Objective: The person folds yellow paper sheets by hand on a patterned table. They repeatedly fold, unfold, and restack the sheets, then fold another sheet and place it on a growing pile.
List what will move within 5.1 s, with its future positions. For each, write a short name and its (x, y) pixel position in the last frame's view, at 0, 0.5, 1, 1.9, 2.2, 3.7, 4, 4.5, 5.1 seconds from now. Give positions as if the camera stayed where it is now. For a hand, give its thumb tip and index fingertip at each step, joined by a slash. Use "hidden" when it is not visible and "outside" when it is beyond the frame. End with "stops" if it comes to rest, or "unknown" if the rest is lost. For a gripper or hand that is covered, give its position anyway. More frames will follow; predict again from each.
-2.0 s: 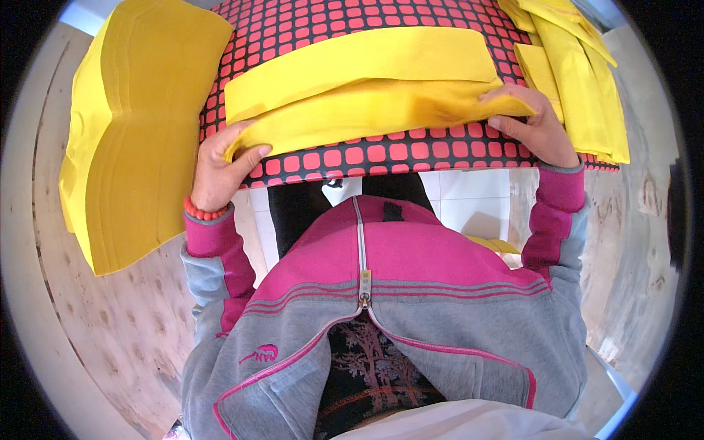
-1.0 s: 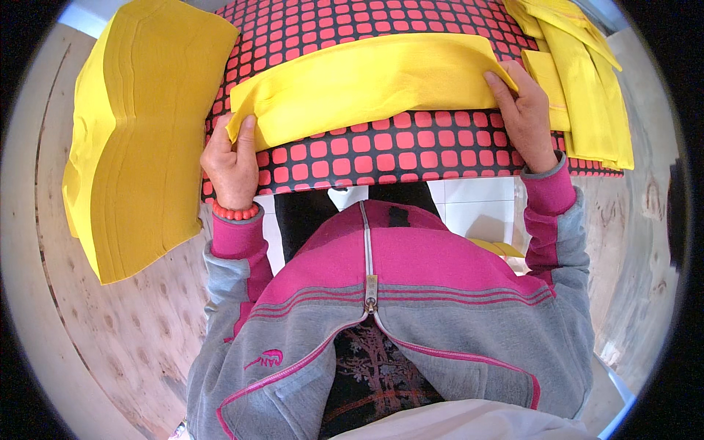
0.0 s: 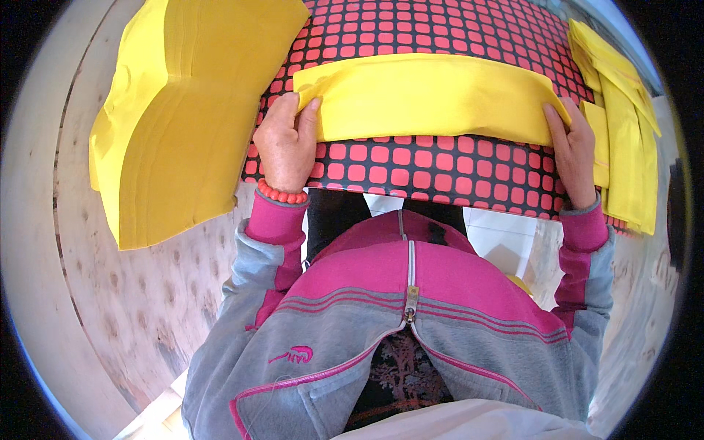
folded yellow paper strip: (427, 96) (433, 95) (432, 97) (457, 97) (454, 99) (449, 99) (446, 100) (430, 101) (428, 104)
left hand: (315, 105)/(303, 107) (306, 101)/(296, 101) (299, 107)/(288, 92) (471, 141)/(458, 78) (460, 122)/(459, 80) (464, 128)/(467, 83) (467, 133)/(467, 85) (446, 139)/(436, 106) (366, 160)/(344, 149)
right hand: (548, 109)/(550, 109) (541, 113)/(546, 104) (539, 108)/(554, 81) (539, 117)/(548, 89) (479, 138)/(477, 119) (523, 156)/(539, 147) (514, 154)/(528, 141) (467, 107)/(467, 76) (459, 118)/(466, 71)

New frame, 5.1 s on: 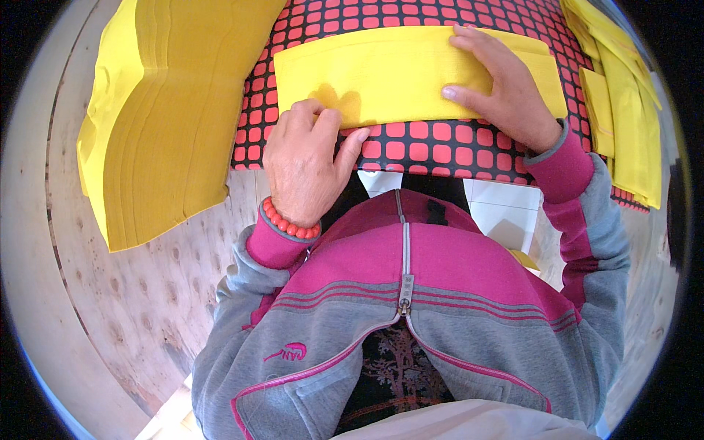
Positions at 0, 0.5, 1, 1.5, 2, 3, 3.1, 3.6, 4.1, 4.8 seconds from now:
folded yellow paper strip: (420, 74) (417, 73) (422, 74) (422, 73) (436, 73) (441, 69) (438, 70) (429, 68) (412, 65) (422, 65)
left hand: (359, 136)/(335, 126) (387, 135)/(367, 110) (367, 134)/(343, 109) (450, 78)/(451, 43) (451, 87)/(436, 42) (445, 92)/(436, 44) (447, 93)/(434, 41) (418, 83)/(386, 32) (462, 61)/(417, 12) (383, 58)/(352, 18)
right hand: (455, 88)/(457, 38) (456, 90)/(457, 39) (444, 92)/(457, 40) (449, 85)/(455, 33) (495, 132)/(511, 102) (402, 42)/(403, 29) (418, 55)/(421, 36) (512, 52)/(511, 24) stops

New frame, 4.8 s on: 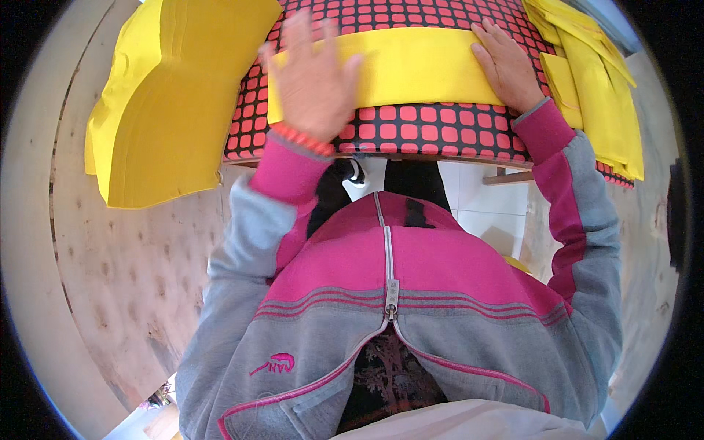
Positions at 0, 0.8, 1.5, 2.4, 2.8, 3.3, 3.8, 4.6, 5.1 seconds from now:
folded yellow paper strip: (394, 66) (396, 67) (390, 67) (393, 136) (420, 157) (400, 6) (399, 33) (396, 48) (397, 49)
left hand: (358, 59)/(331, 26) (352, 81)/(322, 46) (337, 89)/(304, 55) (376, 144)/(398, 131) (389, 155)/(411, 126) outside (376, 59)/(386, 53) (386, 105)/(382, 55) (406, 142)/(392, 77)
right hand: (477, 49)/(477, 27) (479, 45)/(480, 25) (472, 51)/(473, 29) (463, 164)/(470, 175) (384, 47)/(364, 62) unknown

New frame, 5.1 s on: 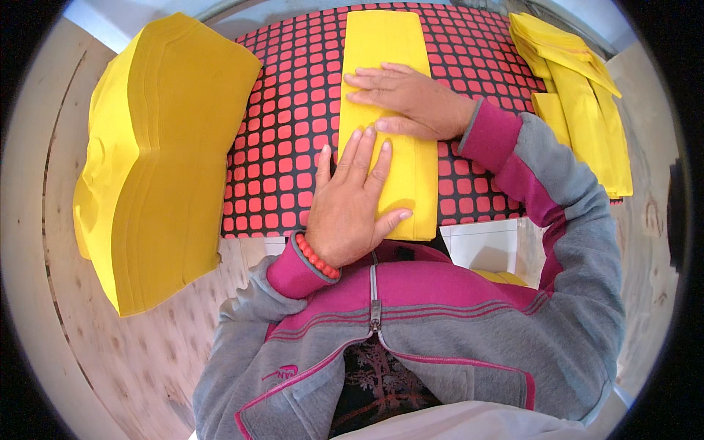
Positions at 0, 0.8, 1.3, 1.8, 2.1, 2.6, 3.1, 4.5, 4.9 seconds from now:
folded yellow paper strip: (388, 110) (384, 113) (391, 113) (423, 172) (426, 173) (589, 117) (577, 106) (590, 121) (590, 121)
left hand: (403, 210)/(386, 144) (400, 242)/(411, 178) (372, 215)/(398, 185) (379, 275)/(404, 261) (382, 290)/(407, 277) (548, 139)/(569, 138) (546, 93)/(564, 102) (350, 275)/(350, 266) (322, 272)/(323, 265)
right hand: (377, 124)/(352, 94) (371, 15)/(367, 8) (476, 149)/(457, 138) (448, 179)/(413, 178) (450, 131)/(427, 115) (640, 137)/(632, 117) (623, 138)/(619, 133) (398, 276)/(400, 269) (346, 175)/(338, 159)

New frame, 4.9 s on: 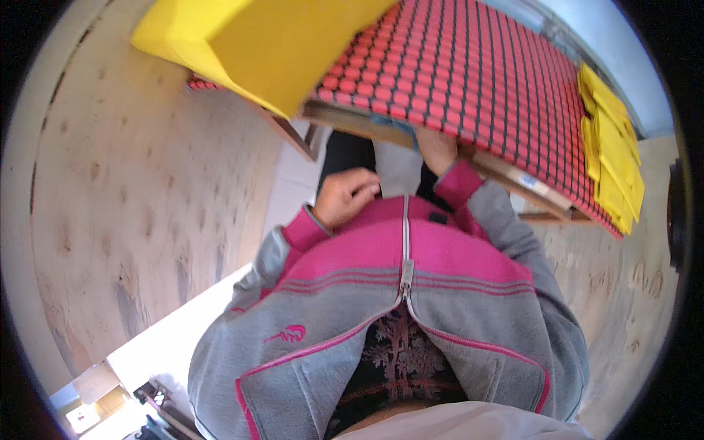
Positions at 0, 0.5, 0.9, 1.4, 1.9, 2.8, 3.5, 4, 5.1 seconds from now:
left hand: (372, 191)/(375, 184) (317, 165)/(320, 157) (242, 144)/(244, 137) (141, 44)/(158, 20) (186, 19)/(219, 6) (208, 25)/(233, 4) (167, 52)/(197, 14) (186, 59)/(197, 14) (195, 33)/(203, 15)
right hand: (418, 120)/(417, 104) (418, 126)/(422, 113) (414, 127)/(418, 115) (403, 178)/(410, 174) outside (307, 54)/outside (265, 84)/(221, 20) (262, 84)/(221, 13) outside

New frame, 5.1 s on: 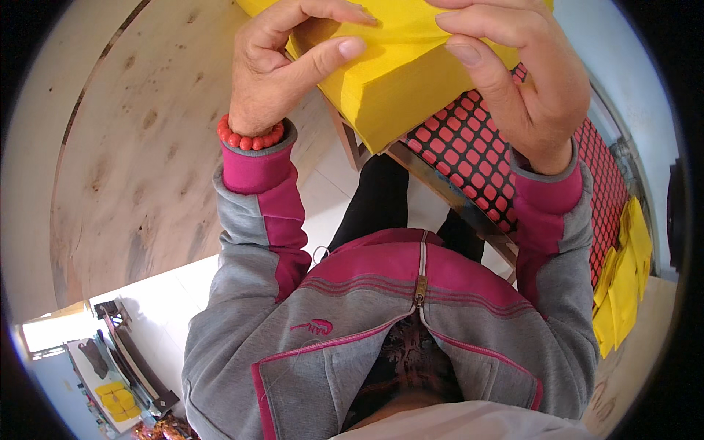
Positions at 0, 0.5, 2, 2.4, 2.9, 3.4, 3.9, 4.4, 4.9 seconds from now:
left hand: (333, 33)/(347, 17) (316, 20)/(312, 10) (333, 34)/(330, 28) (329, 57)/(346, 41) (282, 35)/(306, 18) (270, 6)/outside (314, 35)/(351, 27) (331, 44)/(362, 39) (316, 36)/(359, 35)
right hand: (429, 47)/(432, 26) (396, 59)/(398, 38) (396, 58)/(397, 48) (400, 53)/(404, 44) (451, 83)/(454, 58) (463, 211)/(468, 203) (472, 183)/(484, 169) (456, 225)/(469, 217) (408, 67)/(388, 50)

